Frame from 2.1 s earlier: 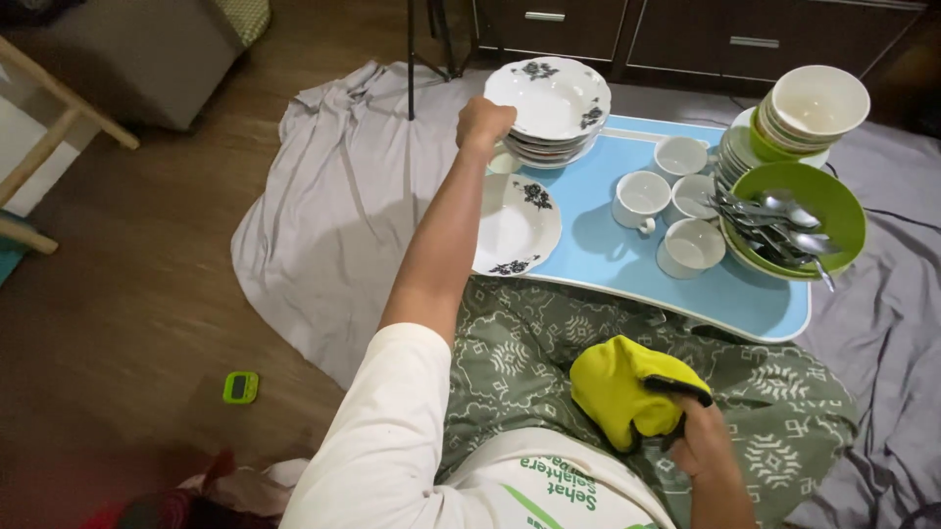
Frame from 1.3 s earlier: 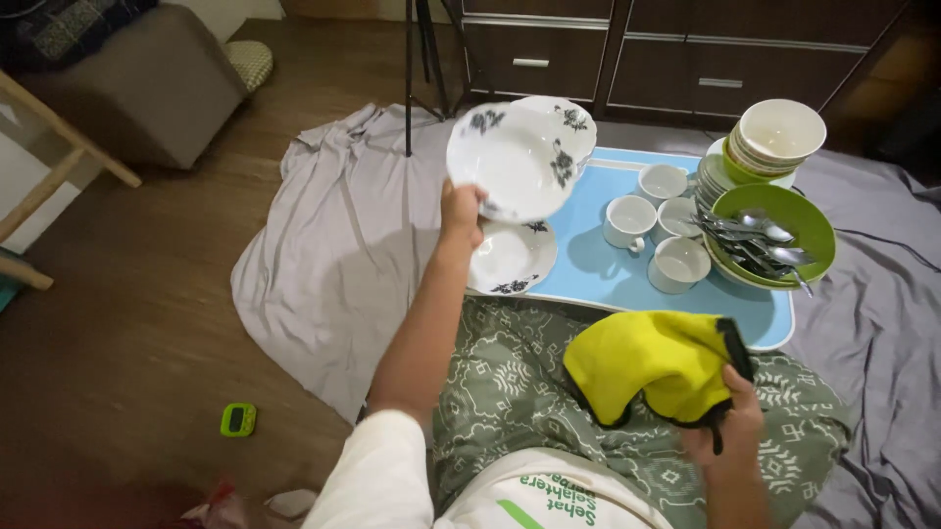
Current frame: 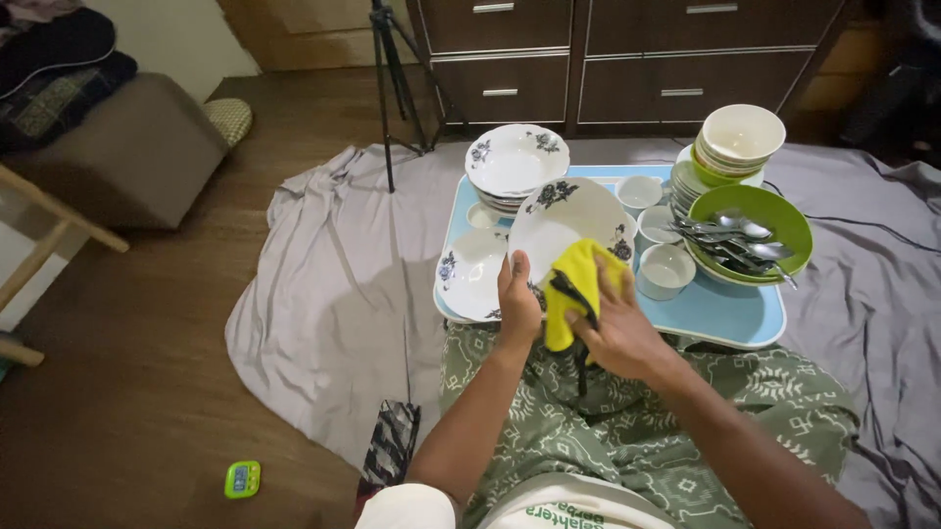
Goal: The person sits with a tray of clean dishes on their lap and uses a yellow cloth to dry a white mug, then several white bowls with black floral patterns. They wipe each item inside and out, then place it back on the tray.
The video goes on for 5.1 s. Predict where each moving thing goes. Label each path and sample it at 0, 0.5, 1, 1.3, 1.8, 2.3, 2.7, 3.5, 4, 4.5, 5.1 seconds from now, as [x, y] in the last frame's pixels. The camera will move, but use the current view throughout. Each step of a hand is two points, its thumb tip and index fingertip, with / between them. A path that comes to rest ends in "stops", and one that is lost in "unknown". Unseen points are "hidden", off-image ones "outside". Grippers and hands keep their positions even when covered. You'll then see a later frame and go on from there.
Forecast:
yellow and gray cloth: [581, 291] [609, 247] [601, 280] [592, 282] [636, 236] [606, 253] [603, 281] [600, 276] [641, 239] [596, 272] [623, 242]
white bowl with black floral pattern: [570, 244] [597, 257] [580, 240] [596, 247] [594, 255] [617, 264] [584, 257] [604, 262] [607, 271] [604, 270] [596, 267]
left hand: [521, 258]/[510, 242] [540, 245]/[539, 226] [517, 255]/[517, 247] [512, 254]/[556, 235] [529, 257]/[544, 236] [542, 264]/[572, 247] [522, 260]/[529, 248] [526, 259]/[558, 254] [540, 268]/[559, 248] [523, 264]/[555, 259] [538, 266]/[552, 233]
right hand: [563, 310]/[557, 272] [557, 257]/[584, 221] [587, 297]/[578, 256] [555, 298]/[547, 250] [584, 234]/[610, 187] [562, 257]/[597, 203] [577, 302]/[593, 249] [561, 304]/[560, 253] [592, 251]/[621, 198] [546, 297]/[550, 249] [587, 269]/[619, 212]

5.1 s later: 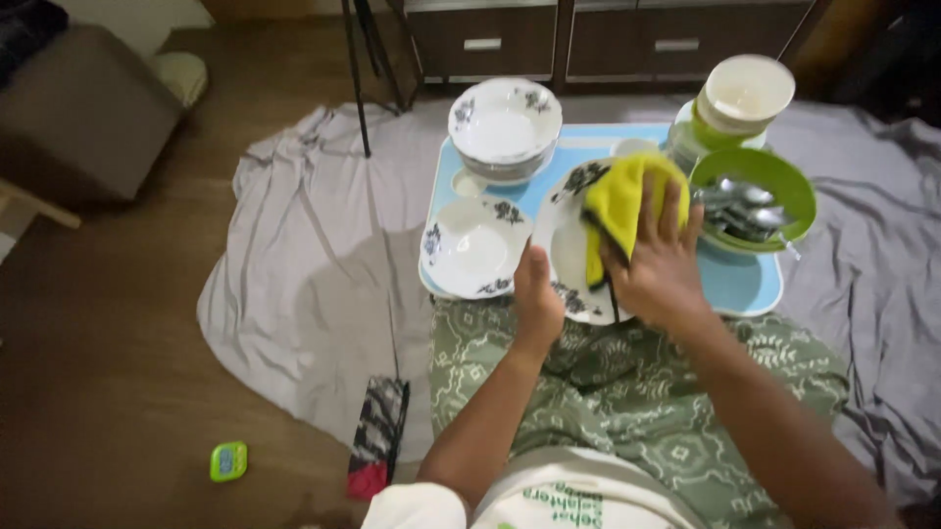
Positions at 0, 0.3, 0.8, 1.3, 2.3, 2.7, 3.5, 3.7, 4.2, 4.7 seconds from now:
yellow and gray cloth: [632, 213] [626, 227] [614, 280] [614, 227] [605, 223] [594, 244] [601, 211] [593, 226] [594, 269] [689, 264]
white bowl with black floral pattern: [606, 244] [627, 274] [603, 251] [609, 264] [600, 253] [591, 239] [593, 255] [595, 262] [586, 243] [596, 232]
left hand: [543, 244]/[556, 206] [546, 256]/[572, 237] [530, 256]/[547, 244] [543, 262]/[538, 226] [540, 241]/[528, 210] [520, 256]/[535, 233] [527, 253]/[522, 221] [514, 251]/[542, 228] [512, 244]/[540, 253] [568, 248]/[555, 239]
right hand: [593, 244]/[627, 181] [544, 254]/[574, 181] [571, 335]/[565, 292] [572, 256]/[590, 197] [567, 270]/[576, 223] [533, 306]/[542, 245] [543, 244]/[575, 174] [524, 275]/[541, 194] [544, 327]/[531, 285] [659, 326]/[659, 308]

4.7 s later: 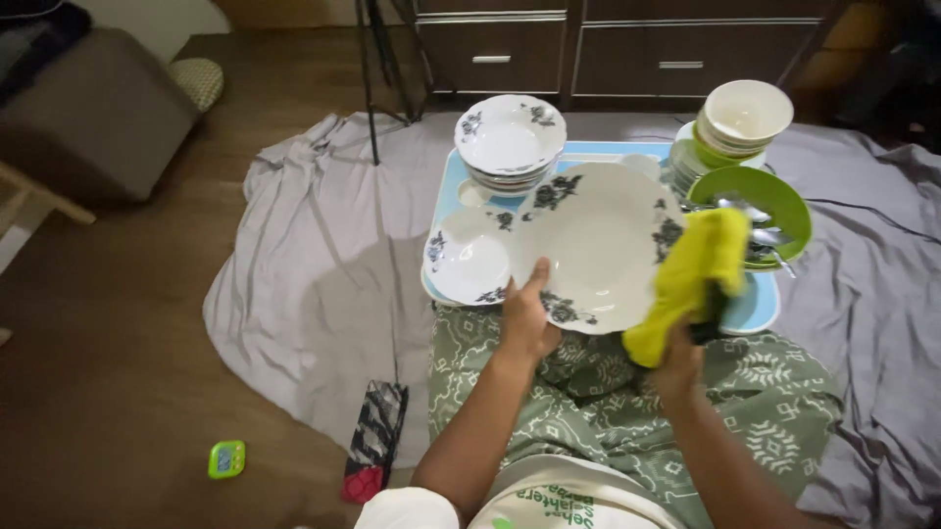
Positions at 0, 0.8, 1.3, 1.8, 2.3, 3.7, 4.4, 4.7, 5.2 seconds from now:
yellow and gray cloth: [691, 282] [688, 257] [620, 252] [575, 307] [604, 269] [731, 279] [581, 279] [580, 279] [574, 275]
white bowl with black floral pattern: [598, 247] [625, 285] [608, 285] [588, 273] [601, 297] [579, 266] [587, 293] [585, 295] [573, 266]
left hand: [571, 261]/[559, 252] [579, 292]/[593, 296] [561, 284]/[571, 276] [514, 260]/[545, 273] [531, 266]/[558, 277] [482, 252]/[509, 253] [506, 268]/[530, 277] [501, 265]/[519, 270] [493, 265]/[527, 271]
right hand: [659, 342]/[660, 324] [676, 237]/[688, 222] [630, 218]/[646, 215] [559, 328]/[566, 324] [605, 243]/[611, 230] [567, 311]/[585, 282] [539, 331]/[545, 259] [569, 285]/[576, 239] [553, 332]/[566, 282]

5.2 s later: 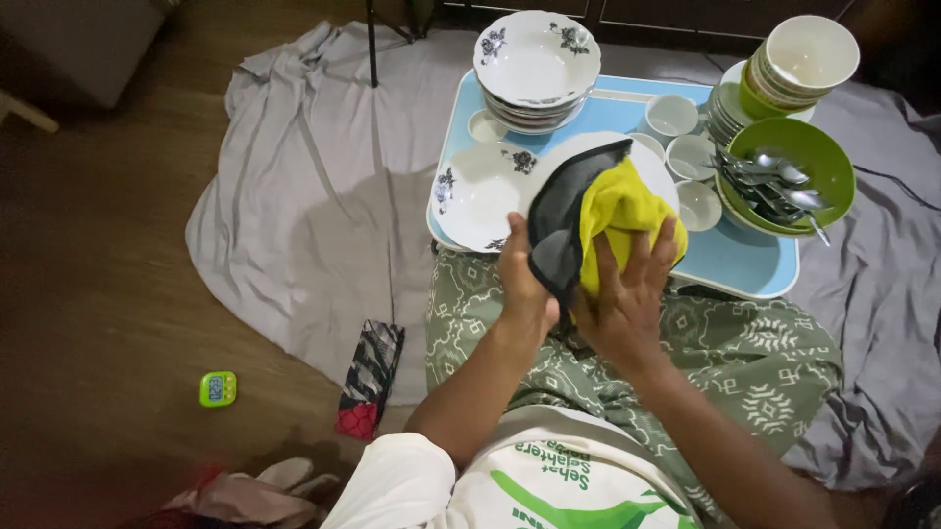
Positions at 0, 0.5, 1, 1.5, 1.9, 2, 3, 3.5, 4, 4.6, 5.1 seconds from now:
yellow and gray cloth: [603, 223] [617, 215] [658, 211] [642, 215] [628, 219] [629, 222] [640, 213] [646, 232] [642, 240] [627, 253] [590, 208]
white bowl with black floral pattern: [603, 213] [614, 258] [569, 224] [525, 190] [498, 191] stops
left hand: [513, 206]/[549, 215] [556, 228]/[577, 228] [544, 233]/[540, 240] [524, 237]/[520, 230] [512, 234]/[510, 229] [501, 232]/[511, 232] [511, 241]/[516, 236] [505, 245]/[516, 236] [518, 259]/[516, 238] [581, 251]/[587, 236] [612, 239]/[618, 172]
right hand: [571, 284]/[594, 230] [618, 219]/[629, 173] [664, 189]/[675, 172] [661, 200]/[666, 206] [647, 187]/[619, 182] [648, 188]/[635, 183] [668, 249]/[663, 236] [662, 236]/[660, 219] [654, 237]/[650, 219] [647, 232]/[636, 212] [689, 253]/[687, 233]

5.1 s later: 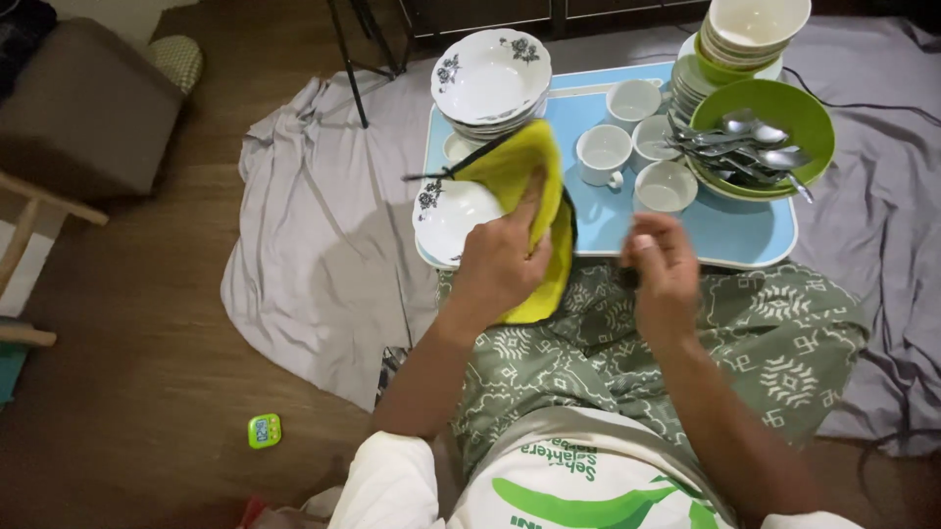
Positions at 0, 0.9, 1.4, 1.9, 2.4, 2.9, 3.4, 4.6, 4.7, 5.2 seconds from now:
yellow and gray cloth: [522, 213] [600, 284] [623, 266] [626, 271] [627, 275] [661, 218] [566, 220] [580, 234] [602, 238] [607, 242]
white bowl with black floral pattern: [491, 75] [491, 75] [491, 75] [492, 76] [482, 81] [494, 159] [536, 224] [561, 233] [575, 240] [594, 257]
left hand: [549, 238]/[542, 174] [537, 154]/[512, 174] [476, 90]/[430, 89] [454, 100]/[427, 92] [440, 99]/[415, 88] [465, 191]/[463, 190] [481, 212]/[479, 210] [490, 254]/[524, 221] [515, 271]/[538, 251] [496, 249]/[548, 240]
right hand: [639, 236]/[634, 217] [642, 239]/[599, 249] [675, 231]/[636, 224] [672, 245]/[637, 237] [680, 242]/[637, 240] [716, 194]/[657, 197] [531, 295]/[531, 269] [563, 253]/[584, 195] [539, 273]/[572, 195] [538, 293]/[531, 238]

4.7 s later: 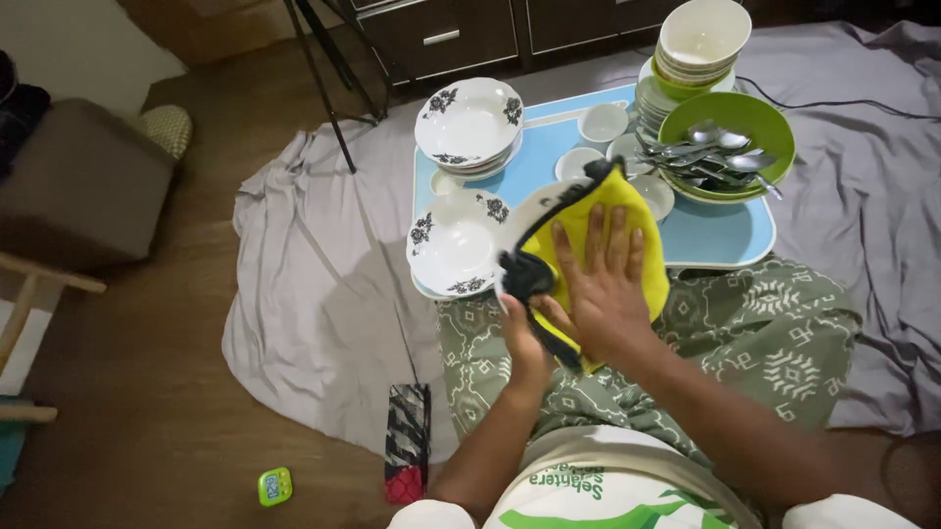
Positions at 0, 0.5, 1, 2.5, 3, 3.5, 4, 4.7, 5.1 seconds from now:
yellow and gray cloth: [591, 262] [596, 264] [609, 266] [646, 279] [618, 277] [621, 272] [614, 279] [623, 267] [624, 262]
white bowl with black floral pattern: [566, 264] [590, 284] [596, 278] [616, 298] [602, 299] [596, 296] [581, 291] [600, 284] [616, 288]
left hand: [513, 301]/[533, 279] [491, 282]/[540, 268] [523, 288]/[543, 260] [543, 299]/[561, 280] [537, 304]/[574, 290] [533, 304]/[551, 271] [518, 302]/[541, 276] [521, 292]/[564, 269] [540, 295]/[565, 264]
right hand: [536, 300]/[557, 224] [537, 320]/[524, 268] [555, 292]/[566, 221] [586, 339]/[587, 274] [558, 333]/[556, 279] [568, 293]/[582, 232] [562, 336]/[566, 276] [556, 327]/[553, 267] [567, 280]/[584, 216]

